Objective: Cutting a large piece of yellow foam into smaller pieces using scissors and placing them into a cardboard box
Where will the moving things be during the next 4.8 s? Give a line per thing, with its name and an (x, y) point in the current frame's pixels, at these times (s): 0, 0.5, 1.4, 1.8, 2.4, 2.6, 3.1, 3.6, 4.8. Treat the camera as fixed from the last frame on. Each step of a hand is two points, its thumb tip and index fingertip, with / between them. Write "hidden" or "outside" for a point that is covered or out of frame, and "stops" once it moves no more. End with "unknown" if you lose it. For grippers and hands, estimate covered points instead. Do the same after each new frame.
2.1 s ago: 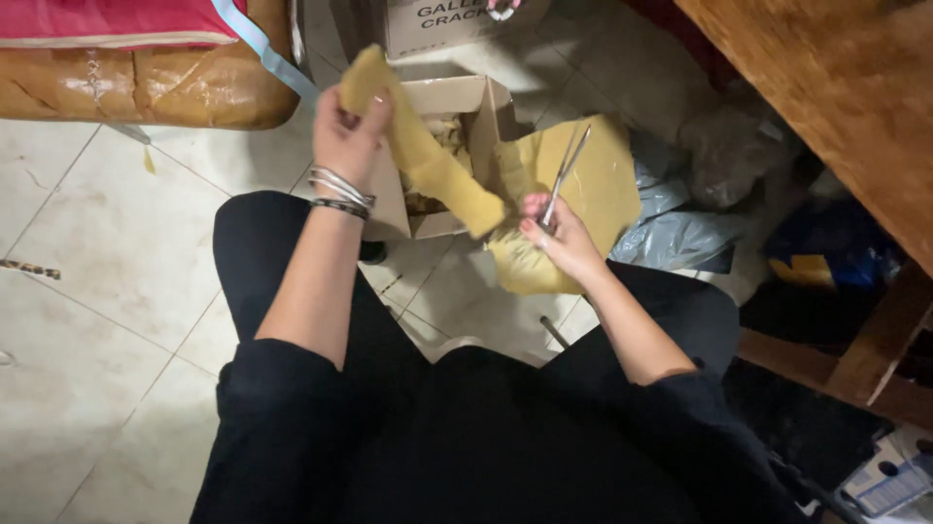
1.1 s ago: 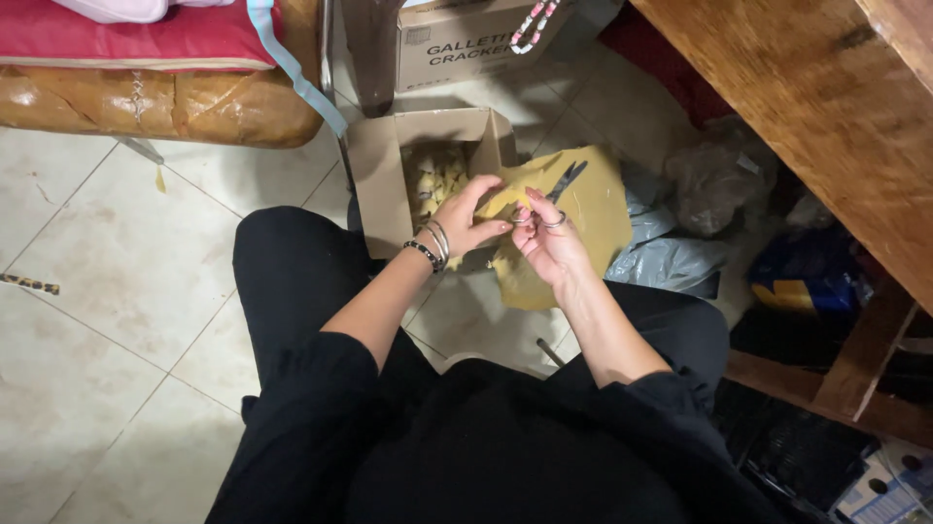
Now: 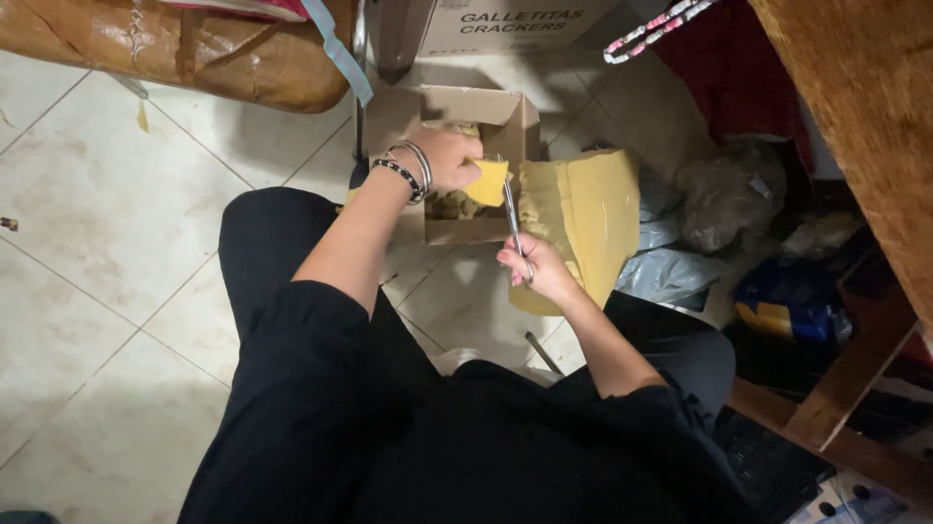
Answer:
metal scissors: (513, 226) (513, 206) (504, 212) (509, 224) (519, 228) (502, 235) (508, 233) (497, 219) (499, 231)
long yellow foam strip: (483, 180) (462, 207) (457, 207) (467, 202) (459, 184) (462, 201) (464, 174) (458, 195) (451, 210)
left hand: (477, 167)/(478, 161) (488, 184)/(474, 177) (488, 178)/(478, 166) (496, 197)/(490, 182) (456, 183)/(447, 166) (460, 199)/(459, 187) (461, 173)/(449, 164) (476, 189)/(459, 177) (484, 218)/(469, 192)
right hand: (500, 250)/(505, 255) (501, 223)/(490, 234) (486, 229)/(487, 238) (498, 259)/(503, 252) (502, 259)/(507, 260) (490, 273)/(506, 261) (494, 261)/(493, 262) (483, 243)/(484, 248) (483, 267)/(497, 262)

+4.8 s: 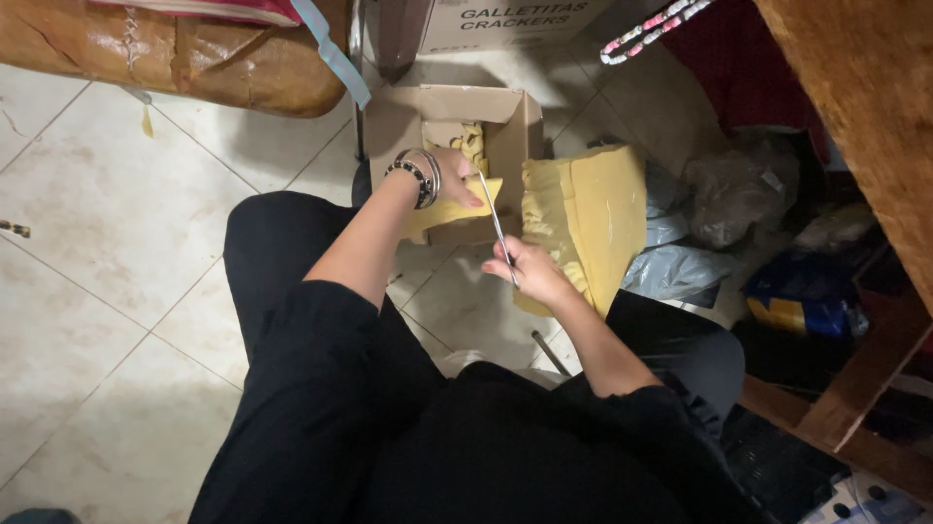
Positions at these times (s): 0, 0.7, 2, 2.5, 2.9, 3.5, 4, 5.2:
long yellow foam strip: (450, 210) (472, 196) (478, 194) (462, 187) (471, 193) (464, 192) (462, 182) (470, 197)
left hand: (484, 217)/(468, 191) (448, 197)/(456, 174) (460, 209)/(462, 186) (457, 203)/(452, 167) (470, 226)/(450, 163) (439, 193)/(446, 176) (437, 182)/(440, 161) (465, 206)/(458, 189)
right hand: (483, 267)/(497, 262) (478, 271)/(492, 262) (475, 265)/(484, 258) (479, 265)/(478, 261) (476, 252)/(481, 257) (477, 270)/(480, 260) (481, 259)/(482, 261) (476, 249)/(475, 258)

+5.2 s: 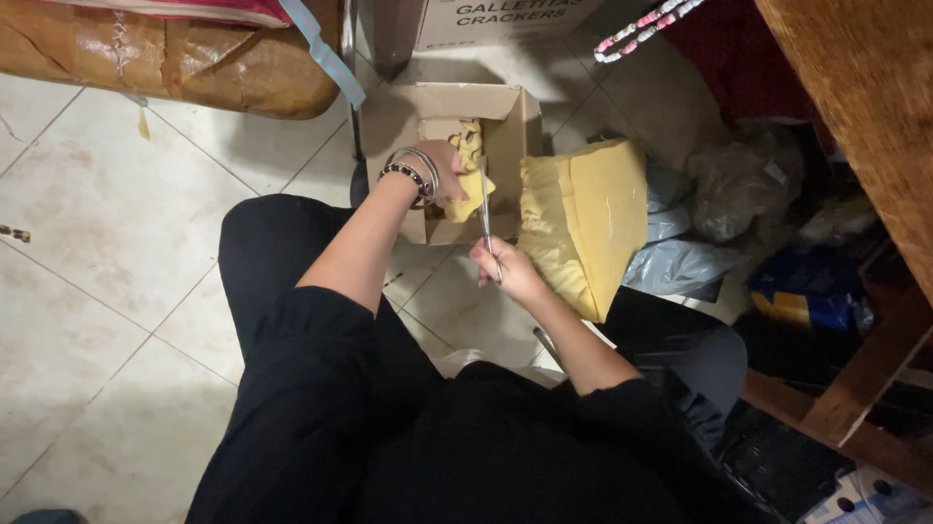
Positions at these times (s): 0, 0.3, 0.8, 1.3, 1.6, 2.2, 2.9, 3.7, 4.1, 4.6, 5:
metal scissors: (487, 223) (489, 227) (484, 222) (489, 239) (489, 223) (502, 240) (503, 266) (498, 244) (494, 238) stops
long yellow foam strip: (468, 196) (461, 184) (465, 188) (468, 188) (467, 192) (465, 175) (487, 193) (492, 208) (477, 197) (483, 206) (476, 201)
left hand: (463, 206)/(456, 188) (455, 183)/(458, 160) (455, 190)/(459, 160) (467, 190)/(463, 165) (470, 198)/(468, 170) (473, 183)/(468, 148) (494, 217)/(464, 173) (490, 215)/(483, 195) (475, 193)/(467, 176) (482, 212)/(482, 197) (471, 203)/(473, 190)
right hand: (475, 249)/(474, 257) (476, 253)/(478, 262) (470, 252)/(474, 257) (478, 270)/(475, 262) (474, 252)/(478, 256) (485, 273)/(484, 263) (493, 304)/(482, 290) (481, 275)/(480, 273) (477, 272)/(484, 280) (479, 283)/(483, 276) (475, 273)/(481, 278)

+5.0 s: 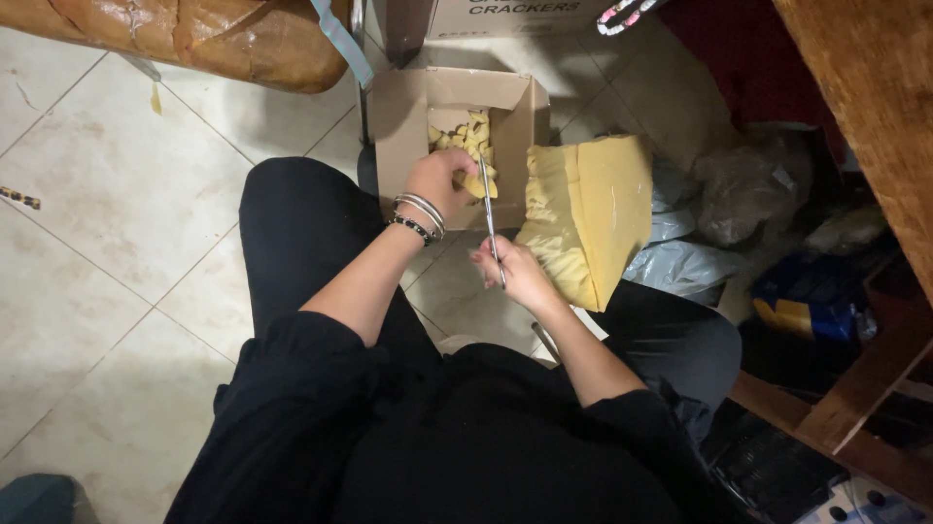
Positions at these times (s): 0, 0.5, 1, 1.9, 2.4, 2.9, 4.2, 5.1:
metal scissors: (490, 224) (499, 230) (496, 226) (498, 230) (494, 227) (503, 232) (593, 259) (603, 251)
left hand: (474, 187)/(476, 174) (476, 176)/(459, 150) (487, 190)/(475, 182) (476, 181)/(471, 154) (481, 200)/(472, 172) (473, 172)/(456, 126) (586, 225)/(565, 237) (578, 205)/(563, 218)
right hand: (473, 254)/(480, 261) (488, 258)/(482, 258) (477, 257)/(482, 259) (485, 258)/(482, 260) (479, 258)/(481, 259) (494, 259)/(487, 267) (610, 258)/(568, 295) (610, 260)/(597, 298)

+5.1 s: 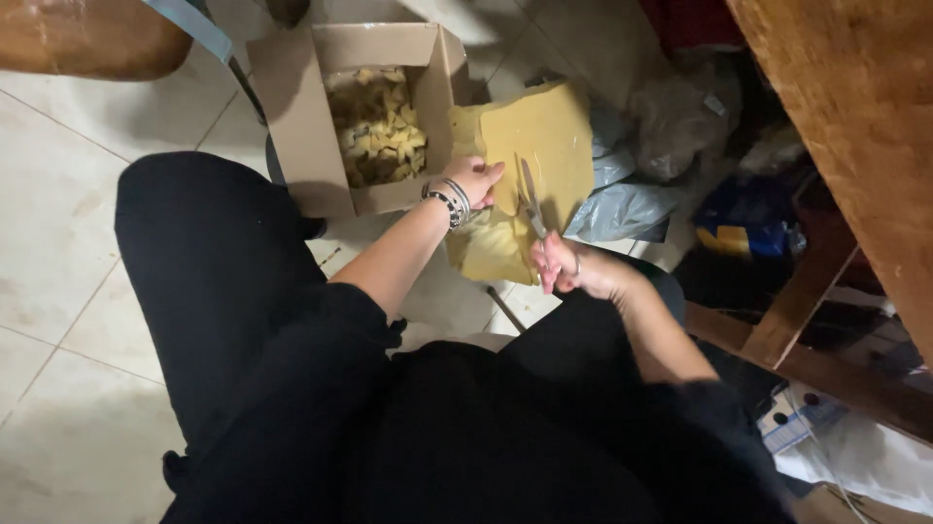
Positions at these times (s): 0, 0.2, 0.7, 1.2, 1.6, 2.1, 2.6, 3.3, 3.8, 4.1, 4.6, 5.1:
metal scissors: (536, 218) (525, 199) (523, 208) (511, 179) (523, 212) (498, 153) (517, 172) (512, 132) (424, 200) (409, 193) (414, 199) (419, 214)
large yellow foam sheet: (536, 167) (533, 165) (535, 166) (534, 166) (529, 169) (528, 162) (523, 181) stops
short yellow foam strip: hidden hidden hidden (499, 191) (474, 173) (474, 180) (464, 134) (432, 190) (404, 148) (395, 152) (390, 163) (393, 183)
left hand: (507, 167)/(494, 183) (507, 180)/(498, 189) (511, 151)/(483, 162) (496, 160)/(486, 166) (486, 137)/(468, 145) (483, 150)/(469, 153) (465, 152)/(444, 143) (424, 192)/(426, 164) (411, 161)/(396, 131) (396, 162)/(387, 141) (395, 180)/(382, 153) (401, 184)/(380, 153)
right hand: (544, 228)/(538, 268) (533, 199)/(525, 242) (512, 225)/(520, 243) (517, 193)/(519, 237) (523, 236)/(532, 255) (497, 163)/(504, 201) (525, 201)/(503, 221) (463, 174)/(467, 157) (407, 243)/(418, 224) (396, 239)/(412, 238) (412, 243)/(422, 250) (412, 266)/(419, 248)

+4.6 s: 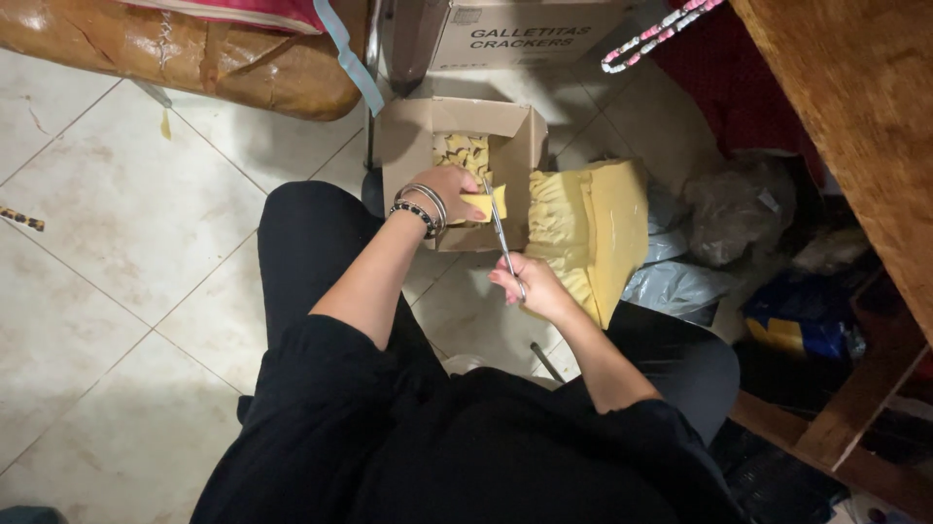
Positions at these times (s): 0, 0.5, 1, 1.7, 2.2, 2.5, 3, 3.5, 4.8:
short yellow foam strip: (484, 204) (487, 218) (486, 196) (484, 198) (486, 182) (493, 193) (478, 191) (478, 200) (489, 207)
left hand: (487, 217)/(478, 195) (494, 220)/(480, 193) (482, 218)/(472, 176) (478, 213)/(486, 181) (488, 203)/(472, 173) (493, 222)/(480, 182) (471, 200)/(475, 178) (477, 214)/(470, 176) (487, 202)/(480, 182)
right hand: (493, 270)/(499, 279) (494, 287)/(497, 276) (500, 262)/(506, 270) (495, 273)/(500, 275) (504, 268)/(495, 274) (492, 255)/(492, 262) (493, 270)/(488, 273) (483, 271)/(490, 277) (487, 280)/(484, 271)

